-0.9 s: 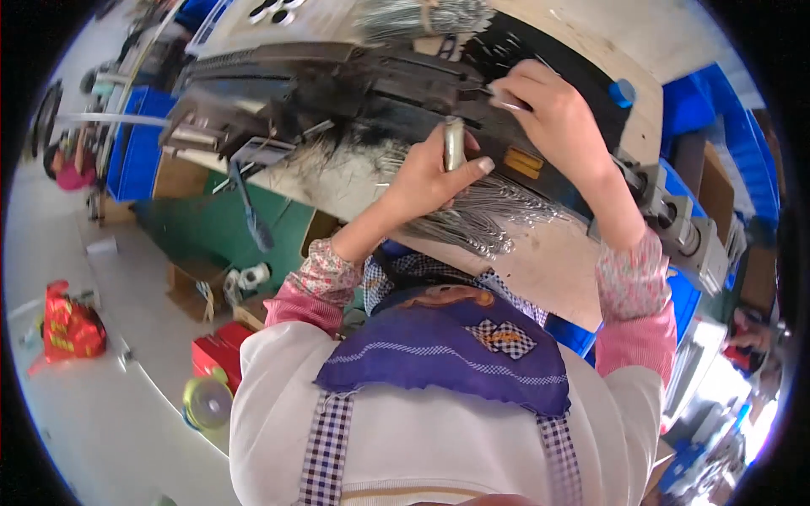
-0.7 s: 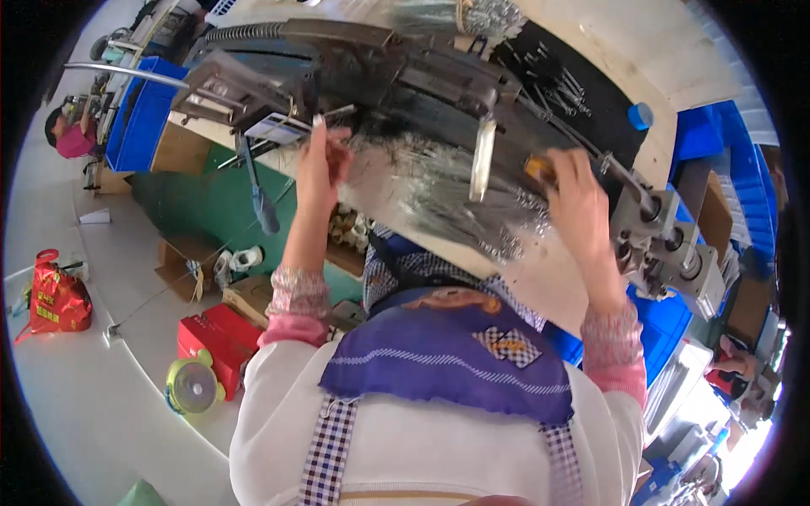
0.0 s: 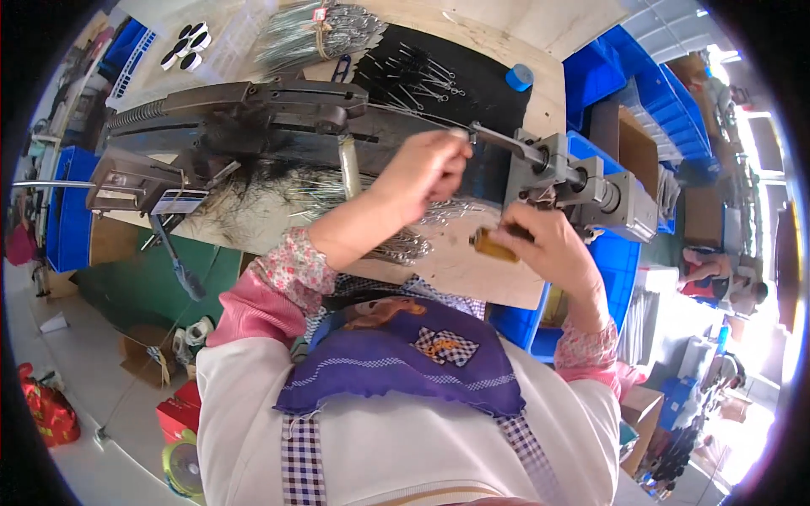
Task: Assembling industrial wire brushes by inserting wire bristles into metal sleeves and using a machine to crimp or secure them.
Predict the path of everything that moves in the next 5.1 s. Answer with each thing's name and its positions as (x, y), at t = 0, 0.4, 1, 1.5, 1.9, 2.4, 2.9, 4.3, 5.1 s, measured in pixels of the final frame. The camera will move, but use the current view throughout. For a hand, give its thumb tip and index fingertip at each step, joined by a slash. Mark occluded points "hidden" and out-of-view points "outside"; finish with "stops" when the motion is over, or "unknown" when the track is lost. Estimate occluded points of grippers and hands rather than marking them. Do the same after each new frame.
yellow bristle holder block: (496, 245) (406, 102) (409, 106) (403, 107) (402, 107) (403, 105) (398, 106) (478, 156) hidden
silver cylindrical lever handle: (349, 167) (349, 167) (349, 167) (349, 167) (349, 167) (349, 167) (349, 167) (349, 167) (371, 146)
small flat grey plate: hidden hidden hidden (423, 105) (420, 101) (413, 88) hidden hidden (444, 128)
left hand: (461, 133)/(463, 159) (406, 115)/(419, 133) (372, 96)/(443, 119) (346, 111)/(419, 108) (347, 101)/(420, 106) (345, 97)/(421, 103) (347, 96)/(408, 106) (383, 225)/(379, 168) (351, 141)/(380, 157)
right hand: (499, 232)/(511, 225) (437, 102)/(421, 86) (439, 96)/(426, 84) (446, 107)/(437, 97) (442, 108)/(427, 99) (440, 88)/(432, 75) (436, 131)/(432, 113) (479, 240)/(482, 234) (467, 130)/(455, 119)

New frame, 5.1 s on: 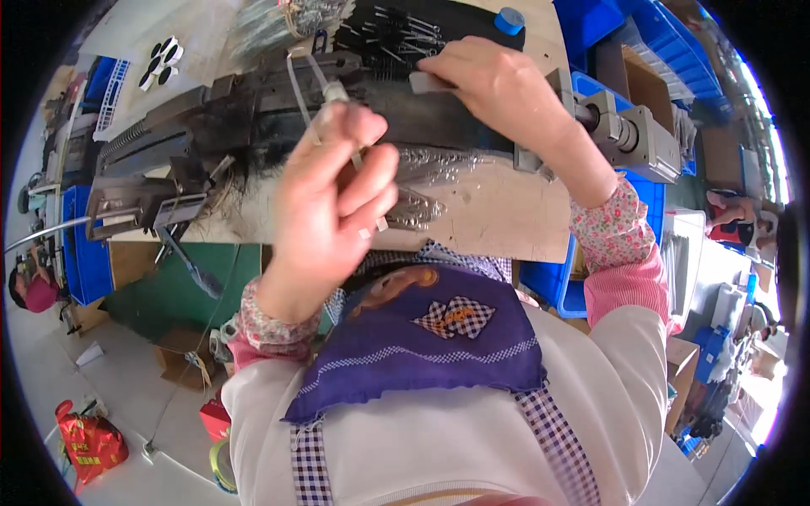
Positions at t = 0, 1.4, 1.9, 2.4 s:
yellow bristle holder block: hidden hidden (476, 93) (444, 156)
silver cylindrical lever handle: (342, 114) (334, 129) (342, 146) (342, 146)
small flat grey plate: (429, 82) (362, 71) (469, 82) (445, 141)
left hand: (320, 113)/(352, 122) (315, 106)/(349, 98) (215, 184)/(247, 185) (270, 161)/(294, 166)
right hand: (455, 80)/(439, 70) (372, 76)/(366, 64) (481, 97)/(480, 77) (456, 146)/(461, 140)

